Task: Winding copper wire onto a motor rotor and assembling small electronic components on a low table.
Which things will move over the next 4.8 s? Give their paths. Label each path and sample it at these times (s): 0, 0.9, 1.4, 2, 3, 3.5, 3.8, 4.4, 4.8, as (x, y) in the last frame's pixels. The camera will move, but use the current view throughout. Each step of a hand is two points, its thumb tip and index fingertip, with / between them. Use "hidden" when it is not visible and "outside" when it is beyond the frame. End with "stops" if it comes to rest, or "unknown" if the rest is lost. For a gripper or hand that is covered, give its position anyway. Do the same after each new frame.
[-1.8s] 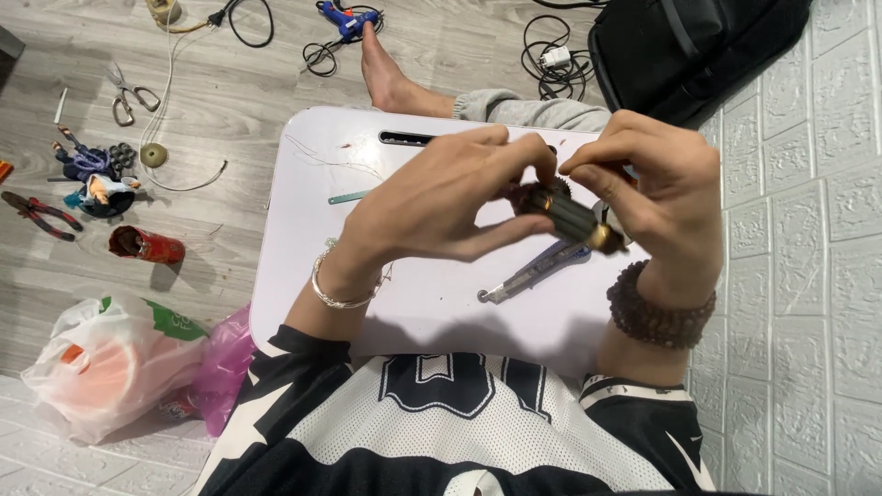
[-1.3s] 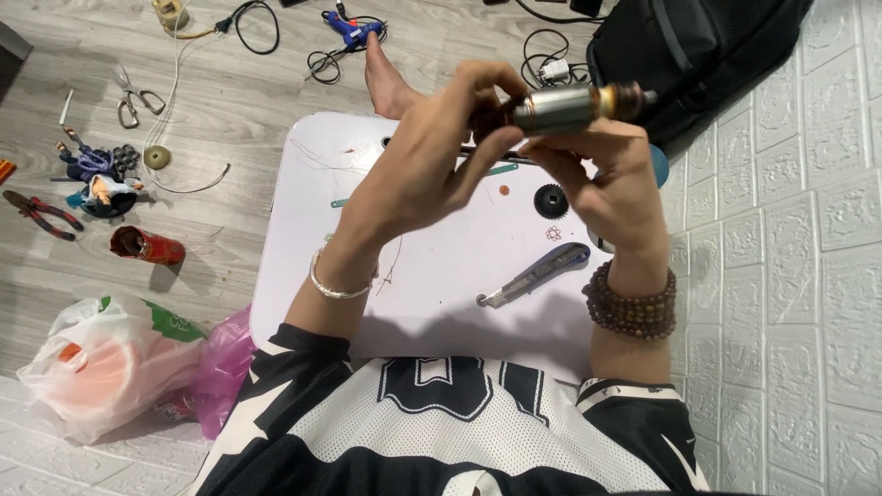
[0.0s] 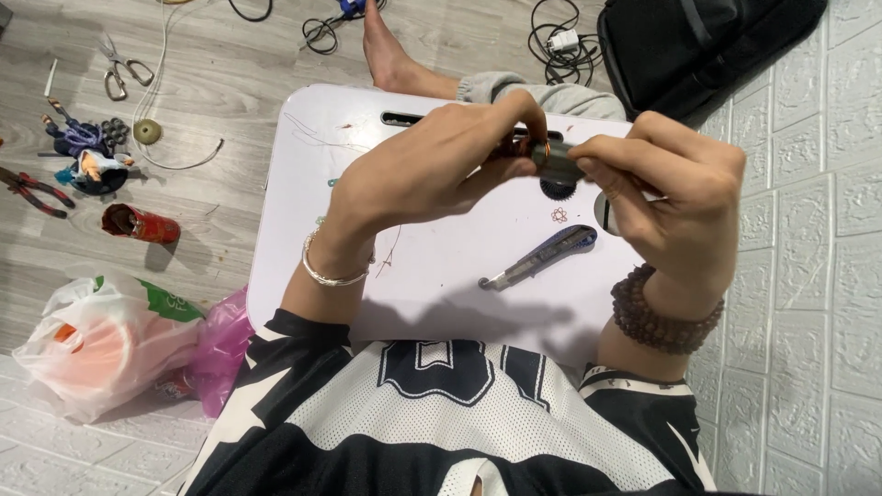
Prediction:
motor rotor with copper windings: (561, 161) (557, 116) (583, 196) (594, 68) (554, 202) (601, 148) (603, 98) outside outside
blue spool of copper wire: (695, 154) (695, 154) (695, 154) (695, 154) (695, 154) (695, 154) (695, 154) (613, 172) (618, 170)
left hand: (533, 173)/(531, 133) (518, 127)/(524, 104) (543, 169)/(553, 168) (555, 102)/(562, 45) (529, 194)/(523, 192) (548, 127)/(599, 93) (550, 106)/(589, 67) (462, 3)/outside outside
right hand: (576, 156)/(578, 145) (556, 141)/(548, 152) (583, 124)/(582, 133) (561, 110)/(552, 125) (570, 135)/(567, 159) (576, 121)/(562, 152) (587, 113)/(594, 103) (619, 168)/(615, 161) (636, 148)/(645, 163)

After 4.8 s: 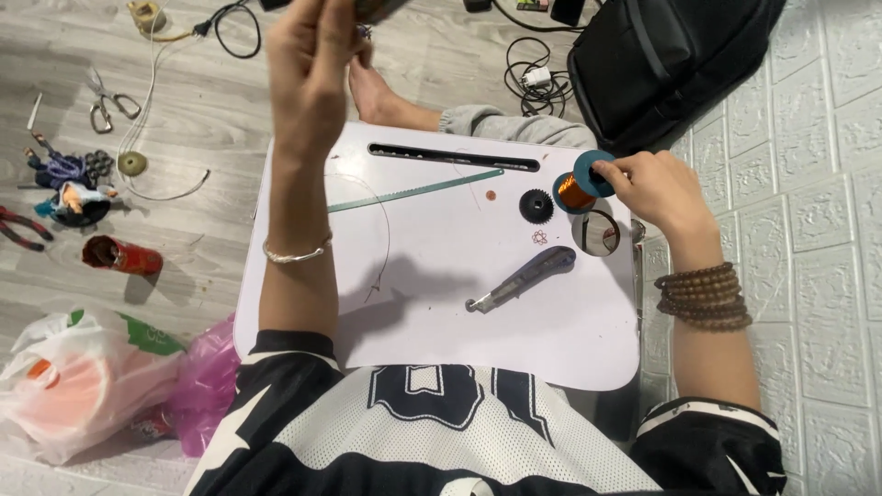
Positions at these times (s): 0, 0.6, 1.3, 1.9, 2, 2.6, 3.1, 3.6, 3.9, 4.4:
motor rotor with copper windings: (372, 7) outside outside (489, 97) (493, 97) (501, 177) (503, 224) (483, 90) (504, 108) (519, 188)
blue spool of copper wire: (583, 183) (596, 177) (605, 178) (578, 150) stops
left hand: (347, 7)/(371, 2) (89, 14)/outside (43, 67)/(24, 80) (443, 116)/(463, 63) (447, 116)/(465, 57) (474, 185)/(465, 168) (469, 213)/(471, 210) (443, 113)/(432, 95) (467, 130)/(459, 126) (484, 190)/(481, 177)
right hand: (602, 164)/(612, 178) (611, 162)/(624, 169) (613, 155)/(621, 159) (487, 159)/(470, 151) (476, 164)/(462, 153) (524, 204)/(516, 193) (529, 158)/(514, 172) (476, 164)/(454, 169) (496, 167)/(476, 171) (541, 167)/(530, 179)

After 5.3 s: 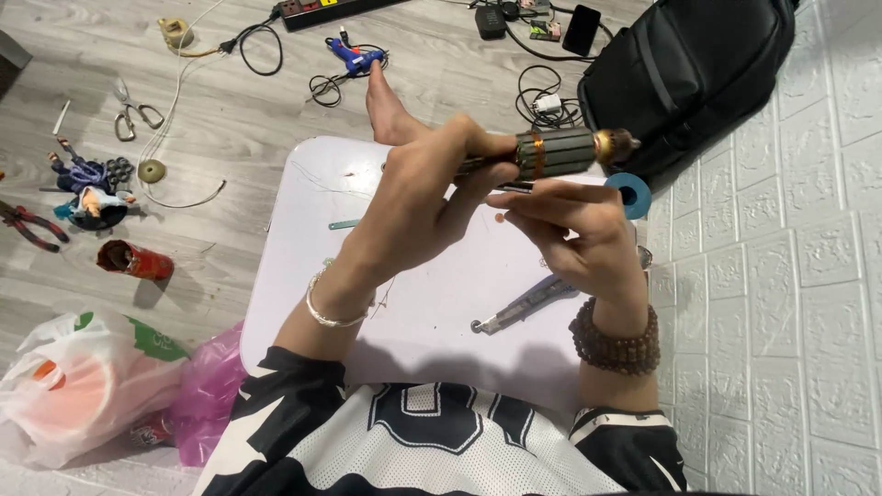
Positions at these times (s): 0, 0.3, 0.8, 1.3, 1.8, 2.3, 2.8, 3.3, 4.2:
motor rotor with copper windings: (560, 152) (547, 156) (539, 191) (566, 204) (528, 115) (518, 164) (534, 225) (551, 140) (569, 163)
left hand: (512, 162)/(509, 150) (514, 163)/(501, 165) (516, 196)/(501, 191) (533, 195)/(520, 195) (498, 122)/(490, 116) (512, 166)/(495, 159) (520, 188)/(509, 200) (502, 127)/(507, 127) (527, 160)/(537, 135)
right hand: (508, 212)/(497, 213) (546, 202)/(531, 208) (558, 171)/(549, 174) (540, 174)/(531, 185) (504, 183)/(493, 174) (533, 179)/(529, 177) (536, 169)/(526, 181) (610, 154)/(599, 132) (612, 161)/(602, 142)

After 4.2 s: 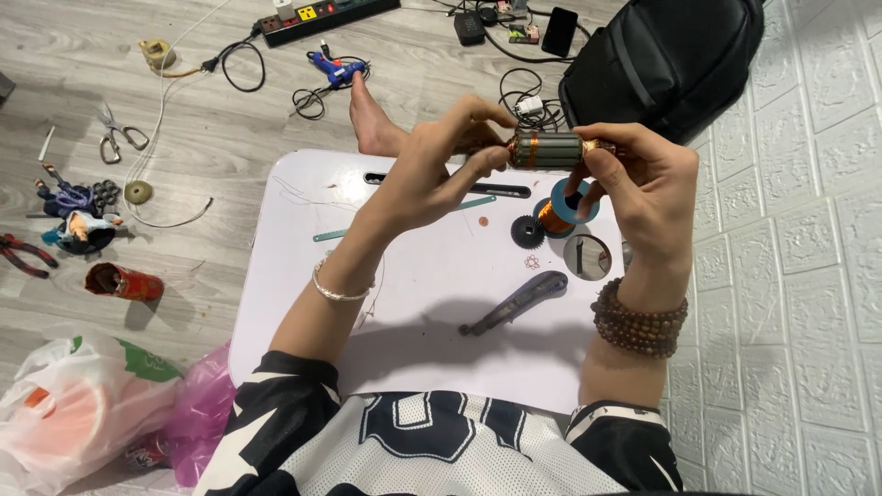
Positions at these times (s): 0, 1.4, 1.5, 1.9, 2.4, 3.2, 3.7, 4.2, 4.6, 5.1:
motor rotor with copper windings: (549, 150) (553, 187) (552, 189) (548, 186) (543, 176) (545, 181) (553, 180) (556, 176) stops
left hand: (507, 148)/(516, 123) (512, 181)/(497, 185) (522, 201)/(519, 179) (535, 199)/(543, 171) (531, 201)/(541, 158) (525, 205)/(524, 154) (528, 208)/(527, 163) (530, 204)/(534, 157) (536, 195)/(548, 152) (535, 199)/(540, 164)
right hand: (590, 146)/(580, 129) (579, 217)/(553, 165) (581, 212)/(555, 170) (574, 206)/(561, 161) (546, 208)/(543, 152) (540, 193)/(535, 163) (534, 194)/(536, 163) (542, 195)/(542, 161) (547, 187)/(549, 153) (541, 192)/(549, 159)

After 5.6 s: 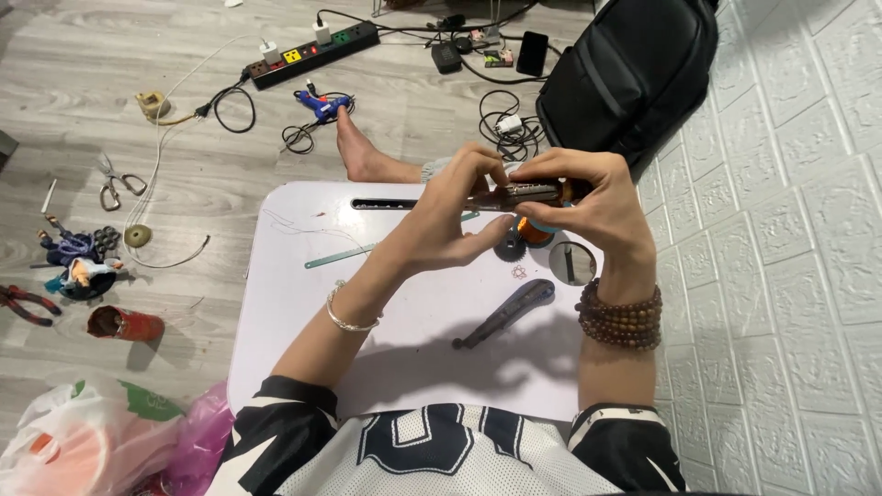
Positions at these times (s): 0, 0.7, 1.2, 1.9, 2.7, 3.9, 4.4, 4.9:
motor rotor with copper windings: (532, 192) (525, 200) (522, 199) (520, 198) (521, 203) (491, 170) (496, 175) (482, 157)
left hand: (515, 215)/(507, 179) (502, 195)/(494, 182) (493, 187)/(495, 173) (505, 210)/(508, 178) (530, 230)/(531, 179) (512, 186)/(508, 144) (511, 192)/(509, 151) (498, 168)/(491, 133)
right hand: (514, 213)/(517, 180) (501, 220)/(504, 186) (507, 212)/(510, 186) (526, 167)/(522, 178) (532, 148)/(520, 158) (557, 147)/(538, 143) (572, 151)/(562, 150) (514, 198)/(507, 194)

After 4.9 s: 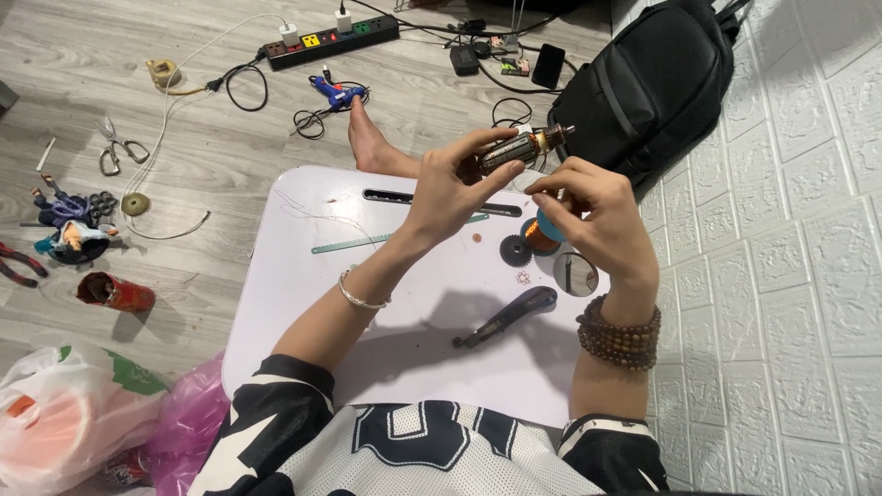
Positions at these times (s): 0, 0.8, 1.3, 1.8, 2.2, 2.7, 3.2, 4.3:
motor rotor with copper windings: (509, 153) (529, 223) (523, 169) (506, 140) (482, 114) (482, 124) (507, 179) (506, 182)
blue spool of copper wire: (547, 230) (547, 230) (547, 230) (556, 221) (562, 227) stops
left hand: (523, 165)/(520, 131) (527, 240)/(544, 210) (530, 185)/(534, 150) (519, 154)/(513, 121) (485, 129)/(483, 96) (498, 134)/(493, 98) (516, 205)/(518, 151) (506, 204)/(504, 165)
right hand: (537, 196)/(531, 191) (539, 188)/(536, 186) (553, 170)/(536, 148) (543, 223)/(550, 220) (568, 221)/(570, 219) (572, 200)/(561, 190) (506, 198)/(536, 149) (533, 209)/(530, 206)

